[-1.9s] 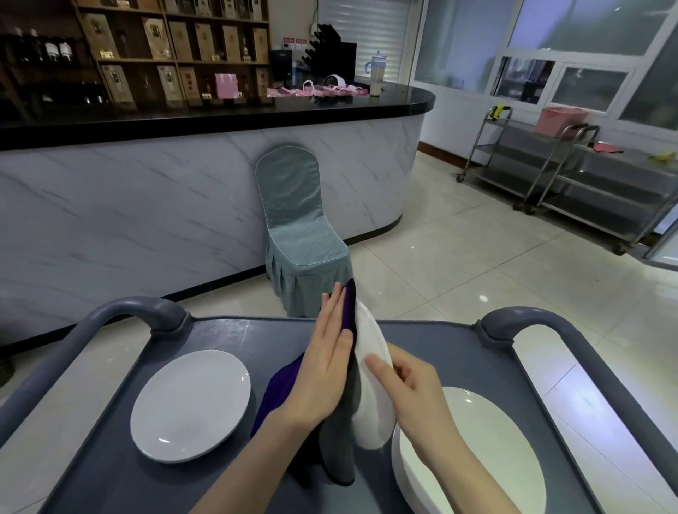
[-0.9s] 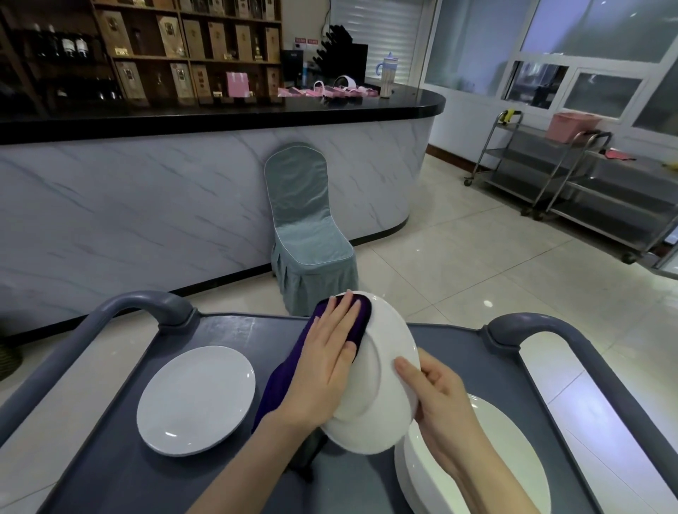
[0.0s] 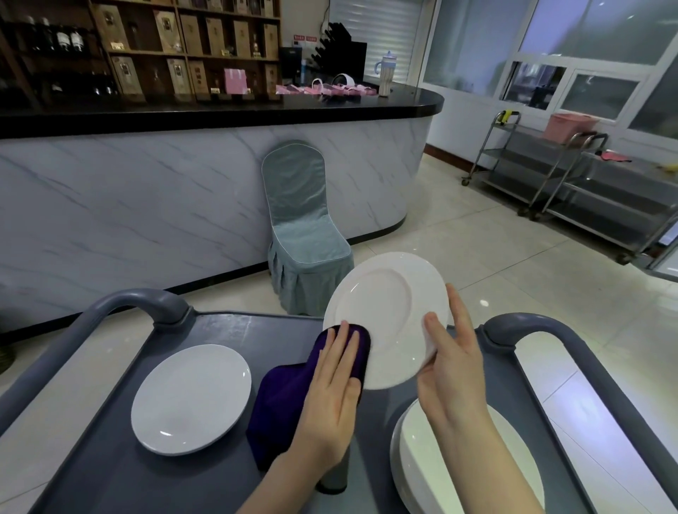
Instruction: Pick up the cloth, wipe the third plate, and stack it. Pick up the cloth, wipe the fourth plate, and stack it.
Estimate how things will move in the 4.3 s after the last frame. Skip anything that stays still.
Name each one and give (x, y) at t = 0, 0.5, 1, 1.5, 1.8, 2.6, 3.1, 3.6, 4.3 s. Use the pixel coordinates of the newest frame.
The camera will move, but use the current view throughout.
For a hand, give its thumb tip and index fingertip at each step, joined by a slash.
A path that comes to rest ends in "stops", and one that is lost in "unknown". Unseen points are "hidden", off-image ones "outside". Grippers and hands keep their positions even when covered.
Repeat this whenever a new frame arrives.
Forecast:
purple and gray cloth: (302, 403) (319, 403) (324, 385) (318, 399) (314, 409) (290, 434) stops
white plate: (386, 320) (380, 340) (380, 348) (379, 359) (389, 350) (315, 354) (234, 370) (203, 395) (196, 396)
left hand: (352, 374)/(355, 330) (393, 396)/(415, 353) (379, 339)/(387, 299) (383, 365)/(388, 324) (360, 376)/(363, 336) (265, 328)/(275, 323) (177, 391)/(178, 366) (145, 417)/(140, 391) (135, 420)/(132, 393)
right hand: (425, 315)/(445, 286) (415, 337)/(425, 305) (409, 341)/(422, 308) (409, 351)/(419, 317) (418, 341)/(431, 310) (333, 370)/(322, 338) (264, 381)/(259, 355) (251, 396)/(252, 372) (244, 395)/(243, 372)

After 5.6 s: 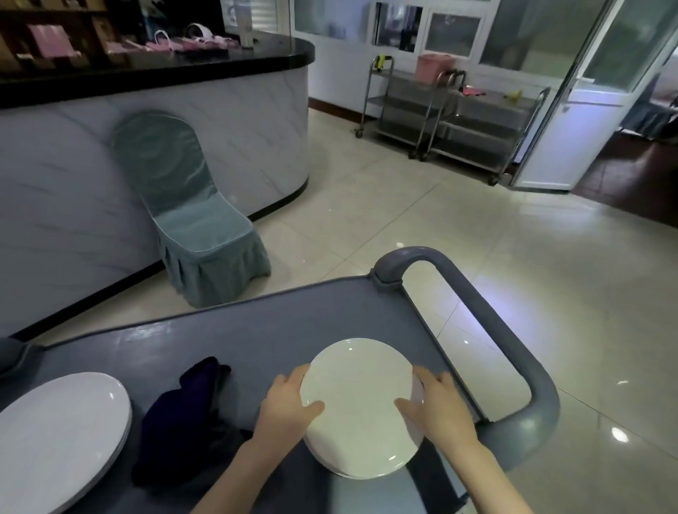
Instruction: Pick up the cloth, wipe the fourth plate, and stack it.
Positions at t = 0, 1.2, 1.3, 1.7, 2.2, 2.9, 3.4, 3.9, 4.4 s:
purple and gray cloth: (189, 426) (189, 426) (189, 426) (182, 445) (136, 378) (199, 385) (207, 401) (207, 394) (207, 386)
white plate: (361, 407) (267, 392) (269, 394) (270, 391) (271, 379) (258, 375) (270, 347) (271, 342) (258, 366)
left hand: (320, 402)/(313, 367) (147, 399)/(154, 385) (154, 400)/(161, 383) (170, 381)/(155, 386) (176, 318)/(168, 322) (251, 406)/(265, 358) (245, 389)/(251, 387) (243, 388)/(246, 335) (237, 358)/(230, 312)
right hand: (396, 400)/(408, 373) (286, 376)/(285, 340) (285, 375)/(285, 340) (283, 367)/(285, 333) (288, 364)/(289, 326) (272, 375)/(278, 332) (287, 349)/(295, 307) (287, 341)/(296, 298) (270, 367)/(275, 320)

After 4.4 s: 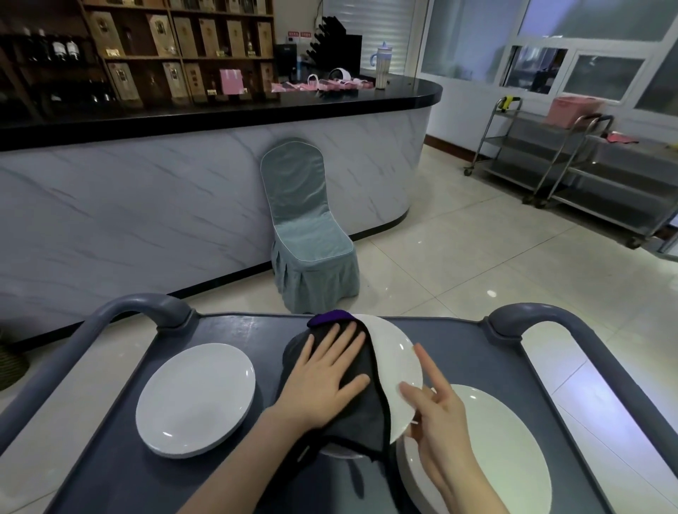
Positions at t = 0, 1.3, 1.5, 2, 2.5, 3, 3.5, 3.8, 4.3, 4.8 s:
purple and gray cloth: (336, 390) (337, 418) (326, 419) (320, 398) (315, 401) (317, 406) (316, 395) (310, 390) (321, 399) (320, 405)
white plate: (363, 385) (369, 419) (374, 402) (368, 394) (365, 406) (371, 383) (368, 380) (355, 378) (370, 381) (373, 389)
left hand: (363, 372)/(362, 328) (368, 373)/(357, 365) (326, 363)/(330, 361) (335, 345)/(337, 351) (335, 354)/(333, 360) (317, 358)/(324, 362) (313, 342)/(320, 350) (301, 336)/(305, 346) (312, 340)/(321, 348) (321, 341)/(327, 346)
right hand: (396, 391)/(406, 347) (386, 381)/(366, 362) (410, 367)/(394, 350) (396, 356)/(380, 340) (386, 352)/(379, 325) (416, 326)/(402, 324) (414, 325)/(404, 323) (403, 335)/(399, 325) (413, 331)/(402, 330) (401, 330)/(392, 335)

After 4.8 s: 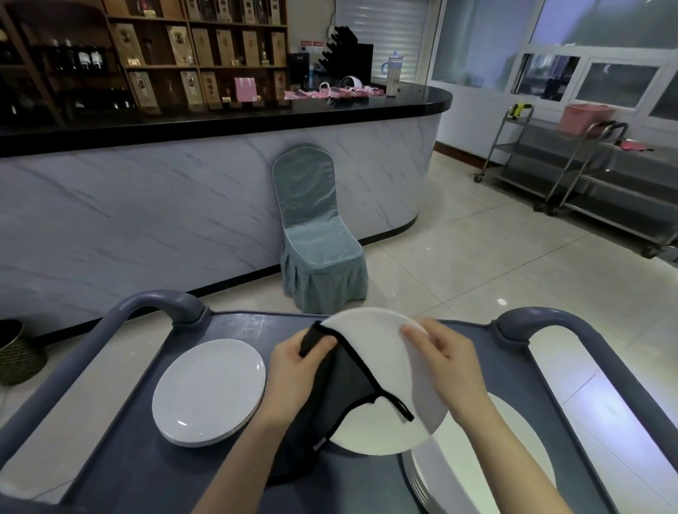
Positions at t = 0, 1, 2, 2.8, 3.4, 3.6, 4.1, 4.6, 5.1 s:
purple and gray cloth: (328, 394) (323, 392) (318, 393) (322, 393) (309, 388) (295, 388) (287, 381) (315, 369) (322, 377)
white plate: (379, 382) (363, 368) (364, 405) (366, 405) (344, 342) (340, 340) (354, 343) (366, 338) (374, 355)
left hand: (331, 336)/(337, 340) (307, 340)/(315, 354) (345, 348)/(338, 356) (347, 349)/(344, 354) (294, 333)/(299, 340) (287, 321)/(296, 329) (286, 313)/(307, 320) (350, 331)/(348, 288) (368, 353)/(373, 306)
right hand: (408, 326)/(399, 330) (411, 339)/(402, 342) (367, 342)/(369, 351) (364, 342)/(382, 362) (394, 352)/(396, 330) (378, 398)/(377, 349) (371, 379)/(357, 364) (372, 331)/(359, 326) (391, 335)/(378, 323)

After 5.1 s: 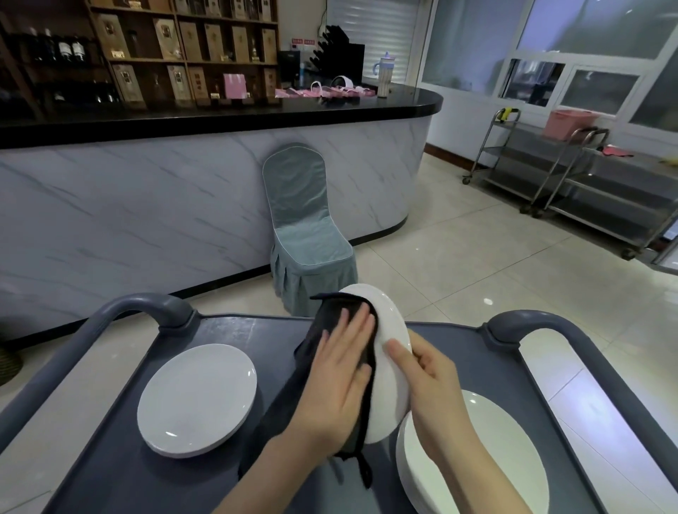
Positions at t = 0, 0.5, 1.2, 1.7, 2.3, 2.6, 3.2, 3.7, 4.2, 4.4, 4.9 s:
purple and gray cloth: (318, 387) (323, 393) (322, 375) (296, 412) (305, 420) (320, 410) (327, 401) (311, 417) (310, 412) (319, 399) (317, 400)
white plate: (371, 364) (371, 370) (375, 363) (377, 361) (380, 331) (365, 345) (370, 359) (376, 360) (371, 347) (363, 354) (364, 356)
left hand: (365, 360)/(370, 312) (366, 369)/(375, 320) (348, 341)/(353, 299) (321, 357)/(325, 321) (356, 407)/(351, 360) (373, 401)/(380, 357) (366, 361)/(376, 321) (341, 367)/(342, 328) (342, 370)/(340, 330) (368, 371)/(372, 327) (374, 378)/(376, 335)
right hand: (388, 342)/(375, 330) (387, 350)/(373, 335) (386, 352)/(372, 338) (414, 342)/(397, 331) (417, 324)/(407, 311) (396, 342)/(381, 335) (385, 351)/(371, 334) (402, 352)/(389, 343) (398, 337)/(385, 334) (392, 344)/(377, 336) (394, 345)/(379, 334)

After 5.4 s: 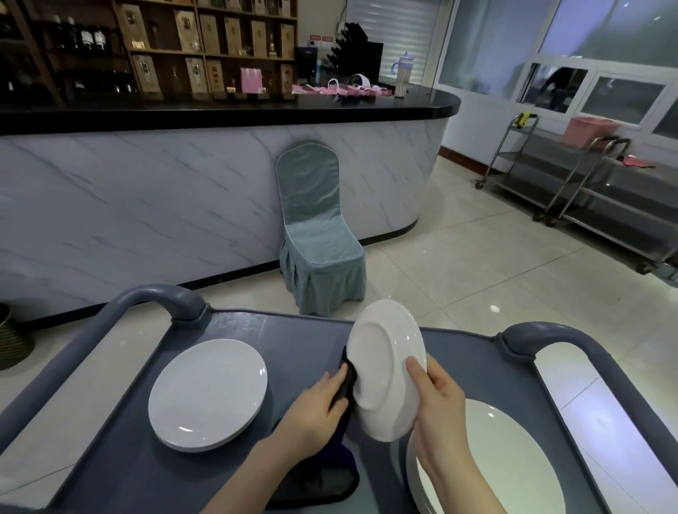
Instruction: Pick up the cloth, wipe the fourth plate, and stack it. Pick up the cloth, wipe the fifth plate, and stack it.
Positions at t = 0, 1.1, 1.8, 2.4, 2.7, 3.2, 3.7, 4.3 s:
purple and gray cloth: (323, 450) (305, 435) stops
white plate: (386, 370) (230, 370) (208, 387) stops
white plate: (490, 469) (490, 469) (490, 469) (490, 469) (490, 469) (490, 469) (516, 489) (427, 438)
left hand: (345, 396)/(350, 359) (181, 388)/(170, 362) (158, 418)/(154, 389) (208, 399)/(215, 382) (341, 409)/(346, 401) (432, 452)/(420, 421) (420, 459)/(426, 434) (352, 426)/(354, 401)
right hand: (407, 361)/(397, 352) (280, 381)/(278, 361) (257, 389)/(259, 367) (282, 380)/(281, 364) (389, 402)/(393, 385) (517, 479)/(537, 450) (525, 491)/(537, 453) (462, 416)/(455, 391)

